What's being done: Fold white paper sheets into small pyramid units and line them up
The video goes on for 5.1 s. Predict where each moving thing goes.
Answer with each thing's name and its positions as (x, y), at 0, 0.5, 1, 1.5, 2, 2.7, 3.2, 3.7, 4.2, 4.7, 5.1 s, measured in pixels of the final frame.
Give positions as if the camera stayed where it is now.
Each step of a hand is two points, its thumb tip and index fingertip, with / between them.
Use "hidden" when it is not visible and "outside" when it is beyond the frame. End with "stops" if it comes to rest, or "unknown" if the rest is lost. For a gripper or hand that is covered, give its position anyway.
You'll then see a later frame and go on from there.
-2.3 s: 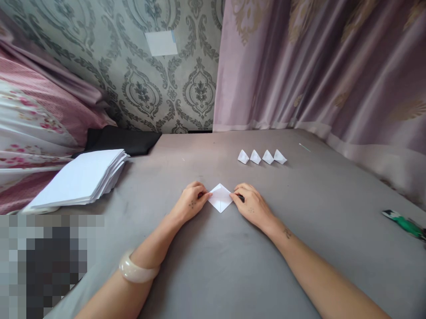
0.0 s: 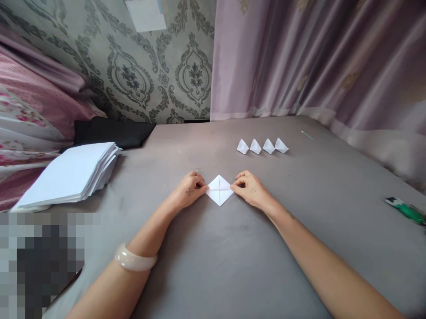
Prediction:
white folded origami paper: (219, 191) (220, 191) (220, 191) (216, 191) (214, 191) (216, 193) (218, 192) (219, 189) (213, 186) (217, 176) (218, 180)
left hand: (207, 187)/(204, 191) (206, 187)/(218, 180) (204, 189)/(220, 184) (205, 186)/(213, 176) (203, 189)/(208, 178) (210, 186)/(206, 186) (204, 189)/(208, 186) unknown
right hand: (232, 187)/(234, 191) (232, 186)/(234, 190) (238, 185)/(239, 183) (222, 196)/(215, 186) (220, 196)/(213, 188) (216, 186)/(216, 190) (221, 187)/(219, 181) (221, 185)/(220, 168) (219, 187)/(219, 182) (220, 183)/(220, 177) (226, 180)/(222, 177)

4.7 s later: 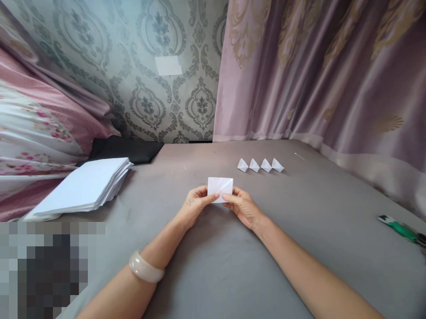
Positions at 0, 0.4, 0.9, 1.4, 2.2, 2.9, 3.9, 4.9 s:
white folded origami paper: (220, 190) (221, 193) (219, 199) (218, 197) (217, 197) (218, 197) (218, 197) (214, 198)
left hand: (219, 194)/(219, 193) (214, 195)/(217, 195) (212, 204)/(216, 206) (210, 199)/(208, 207) (209, 199)/(206, 205) (208, 199)/(205, 204) (208, 198)/(204, 205) (206, 198)/(201, 207)
right hand: (223, 196)/(223, 191) (229, 193)/(225, 191) (228, 203)/(222, 205) (227, 198)/(227, 203) (226, 197)/(229, 202) (227, 196)/(237, 204) (228, 197)/(233, 200) (230, 210)/(218, 206)

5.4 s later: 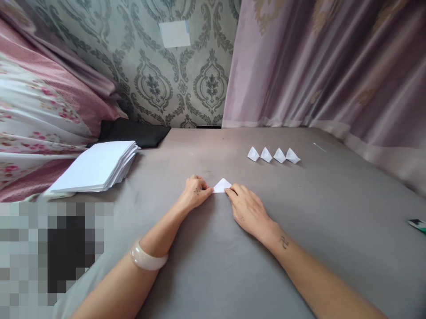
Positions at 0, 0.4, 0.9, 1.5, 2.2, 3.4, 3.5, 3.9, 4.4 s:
white folded origami paper: (222, 186) (221, 187) (221, 187) (222, 186) (226, 187) (235, 197) (238, 199) (231, 178) (228, 175)
left hand: (211, 189)/(207, 193) (211, 190)/(209, 190) (208, 191)/(215, 192) (217, 188)/(221, 187) (223, 188)/(222, 180) (234, 190)/(235, 193) (235, 192)/(237, 194) (228, 183)/(227, 181) (226, 182)/(224, 178)
right hand: (234, 198)/(226, 196) (226, 197)/(223, 186) (230, 187)/(222, 185) (224, 189)/(222, 184) (237, 191)/(234, 188) (241, 180)/(234, 187) (242, 178)/(236, 187) (247, 173)/(240, 172) (240, 184)/(231, 176)

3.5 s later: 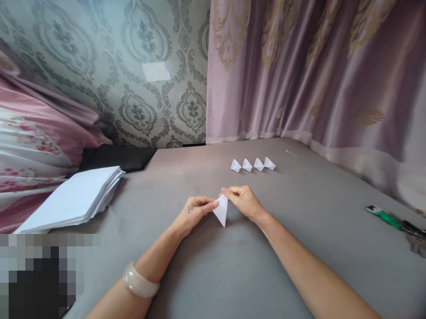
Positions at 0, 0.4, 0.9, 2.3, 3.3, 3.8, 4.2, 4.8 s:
white folded origami paper: (222, 209) (214, 190) (211, 188) (215, 202) (215, 199) (214, 192) (217, 199) (219, 204)
left hand: (218, 203)/(221, 205) (211, 195)/(212, 193) (210, 194)/(209, 191) (213, 204)/(210, 206) (212, 195)/(213, 195) (209, 194)/(212, 192) (216, 204)/(213, 208) (215, 199)/(213, 204)
right hand: (223, 189)/(220, 198) (227, 184)/(222, 183) (222, 195)/(214, 188) (224, 204)/(221, 207) (216, 197)/(215, 191) (221, 189)/(215, 191) (221, 188)/(220, 198) (218, 195)/(217, 203)

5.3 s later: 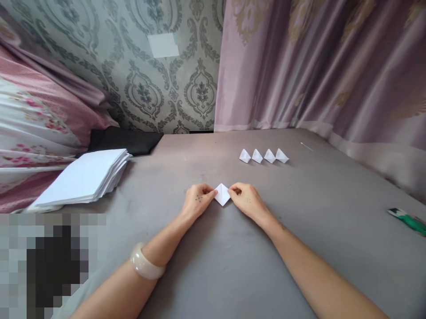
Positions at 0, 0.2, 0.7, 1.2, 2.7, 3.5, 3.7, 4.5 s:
left hand: (216, 192)/(215, 195) (214, 194)/(217, 192) (217, 199)/(218, 200) (216, 195)/(216, 199) (215, 192)/(212, 196) (216, 193)/(225, 192) (216, 192)/(225, 191) (202, 184)/(207, 181)
right hand: (231, 191)/(228, 193) (230, 192)/(226, 191) (229, 201)/(226, 200) (230, 194)/(227, 199) (229, 190)/(232, 195) (237, 186)/(235, 183) (233, 189)/(227, 185) (229, 201)/(215, 197)

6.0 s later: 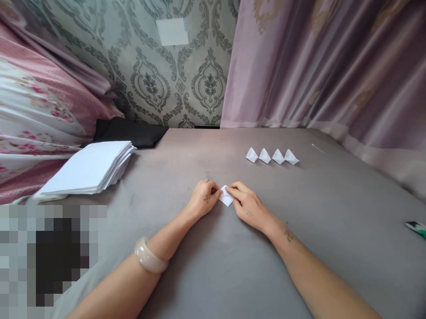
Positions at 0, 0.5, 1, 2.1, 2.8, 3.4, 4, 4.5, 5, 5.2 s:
white folded origami paper: (226, 196) (228, 195) (229, 196) (224, 195) (225, 195) (227, 200) (228, 185) (226, 188) stops
left hand: (220, 191)/(219, 194) (221, 198)/(229, 199) (219, 200)/(229, 201) (207, 192)/(215, 191) unknown
right hand: (237, 197)/(222, 191) (237, 192)/(229, 186) (235, 191)/(236, 189) (238, 203)/(223, 195) (235, 198)/(224, 194) (229, 194)/(229, 195) (231, 190)/(229, 185) (237, 187)/(233, 188) (237, 193)/(233, 196) (233, 196)/(230, 198)

